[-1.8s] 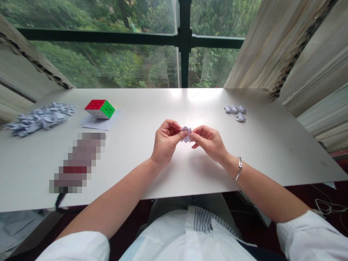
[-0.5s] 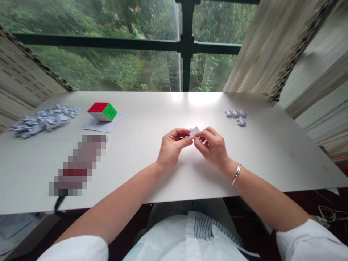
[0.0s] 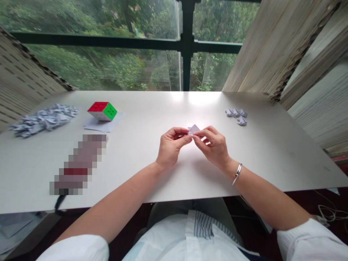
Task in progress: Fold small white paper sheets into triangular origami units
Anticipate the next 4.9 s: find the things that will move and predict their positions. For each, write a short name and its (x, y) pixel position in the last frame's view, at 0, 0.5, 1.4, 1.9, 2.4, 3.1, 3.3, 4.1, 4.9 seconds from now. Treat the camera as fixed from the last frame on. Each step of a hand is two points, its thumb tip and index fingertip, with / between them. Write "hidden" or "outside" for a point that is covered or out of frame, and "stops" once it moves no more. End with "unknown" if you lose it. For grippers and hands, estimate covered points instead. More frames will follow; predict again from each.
left hand: (193, 137)/(188, 133) (190, 133)/(187, 131) (194, 137)/(190, 134) (190, 134)/(187, 132) (192, 135)/(188, 133) (192, 136)/(185, 129) (191, 136)/(185, 130) (192, 135)/(184, 130) (189, 132)/(186, 125)

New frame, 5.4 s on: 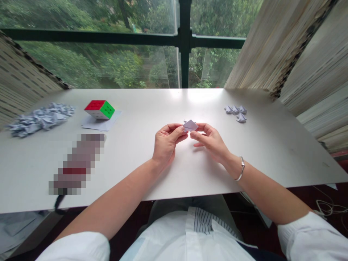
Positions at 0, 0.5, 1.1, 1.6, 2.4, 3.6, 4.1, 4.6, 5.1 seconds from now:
folded white paper origami unit: (190, 126) (192, 132) (190, 134) (190, 135) (189, 138) (188, 143) (189, 142) (191, 138) (191, 137)
left hand: (185, 127)/(182, 128) (190, 131)/(187, 129) (189, 132)/(186, 130) (189, 132)/(187, 130) (189, 133)/(185, 131) (190, 138)/(189, 135) (188, 138)/(189, 135) (191, 139)/(191, 130) (192, 138)/(189, 132)
right hand: (192, 132)/(193, 128) (195, 131)/(197, 131) (195, 139)/(191, 137) (195, 141)/(190, 140) (191, 141)/(192, 141) (191, 142)/(190, 144) (189, 143)/(191, 144) (192, 138)/(192, 140) (192, 138)/(193, 140)

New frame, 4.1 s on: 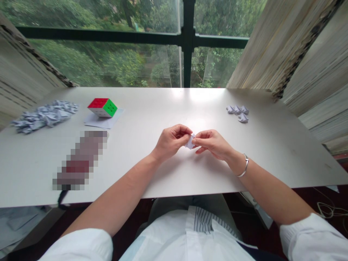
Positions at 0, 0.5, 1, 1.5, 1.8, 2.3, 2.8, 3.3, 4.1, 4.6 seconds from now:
right hand: (191, 142)/(192, 143) (194, 137)/(194, 139) (194, 137)/(194, 139) (192, 138)/(194, 141) (190, 140)/(193, 142) (192, 138)/(194, 140) (191, 147)/(186, 143) (193, 146)/(187, 146) (190, 139)/(191, 141) (190, 138)/(195, 134)

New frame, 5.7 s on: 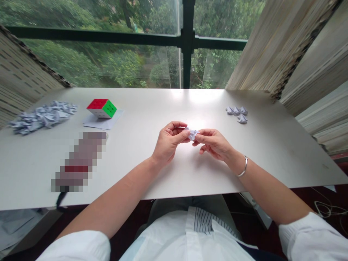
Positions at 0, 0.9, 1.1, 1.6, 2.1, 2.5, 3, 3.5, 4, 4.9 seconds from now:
left hand: (191, 132)/(186, 127) (192, 133)/(187, 130) (193, 133)/(187, 130) (194, 135)/(186, 130) (194, 135)/(186, 130) (192, 132)/(183, 126) (193, 135)/(185, 126) (194, 135)/(186, 126) (194, 136)/(187, 125) (195, 136)/(191, 138)
right hand: (195, 138)/(194, 138) (195, 138)/(196, 139) (194, 139)/(196, 139) (193, 137)/(194, 139) (189, 139)/(194, 142) (191, 137)/(194, 140) (189, 139)/(193, 143) (195, 131)/(197, 135) stops

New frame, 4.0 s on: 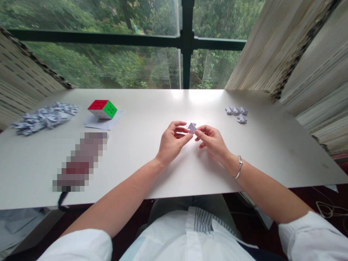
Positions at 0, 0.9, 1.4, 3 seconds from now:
folded white paper origami unit: (192, 128) (190, 130) (194, 130) (233, 109)
left hand: (194, 136)/(186, 126) (195, 136)/(190, 138) (193, 134)/(191, 136) (192, 133)/(190, 138)
right hand: (194, 131)/(196, 133) (194, 131)/(194, 135) (194, 132)/(198, 136) (235, 108)/(236, 112)

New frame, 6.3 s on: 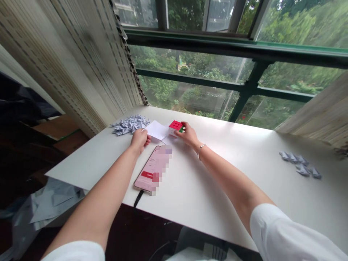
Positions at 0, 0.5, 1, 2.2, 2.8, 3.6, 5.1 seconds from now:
small white paper sheet: (158, 130) (172, 140) (248, 164) (260, 171) (266, 176) (269, 179) (276, 185)
left hand: (151, 133)/(151, 133) (158, 135)/(158, 139) (235, 162)/(231, 160) (244, 163)/(234, 151) (247, 166)/(240, 155) (248, 163)/(240, 156) (257, 172)/(249, 165)
right hand: (176, 132)/(181, 123) (193, 130)/(190, 131) (248, 163)/(248, 165) (256, 167)/(252, 160) (258, 169)/(251, 163) (256, 170)/(253, 170) (264, 167)/(259, 170)

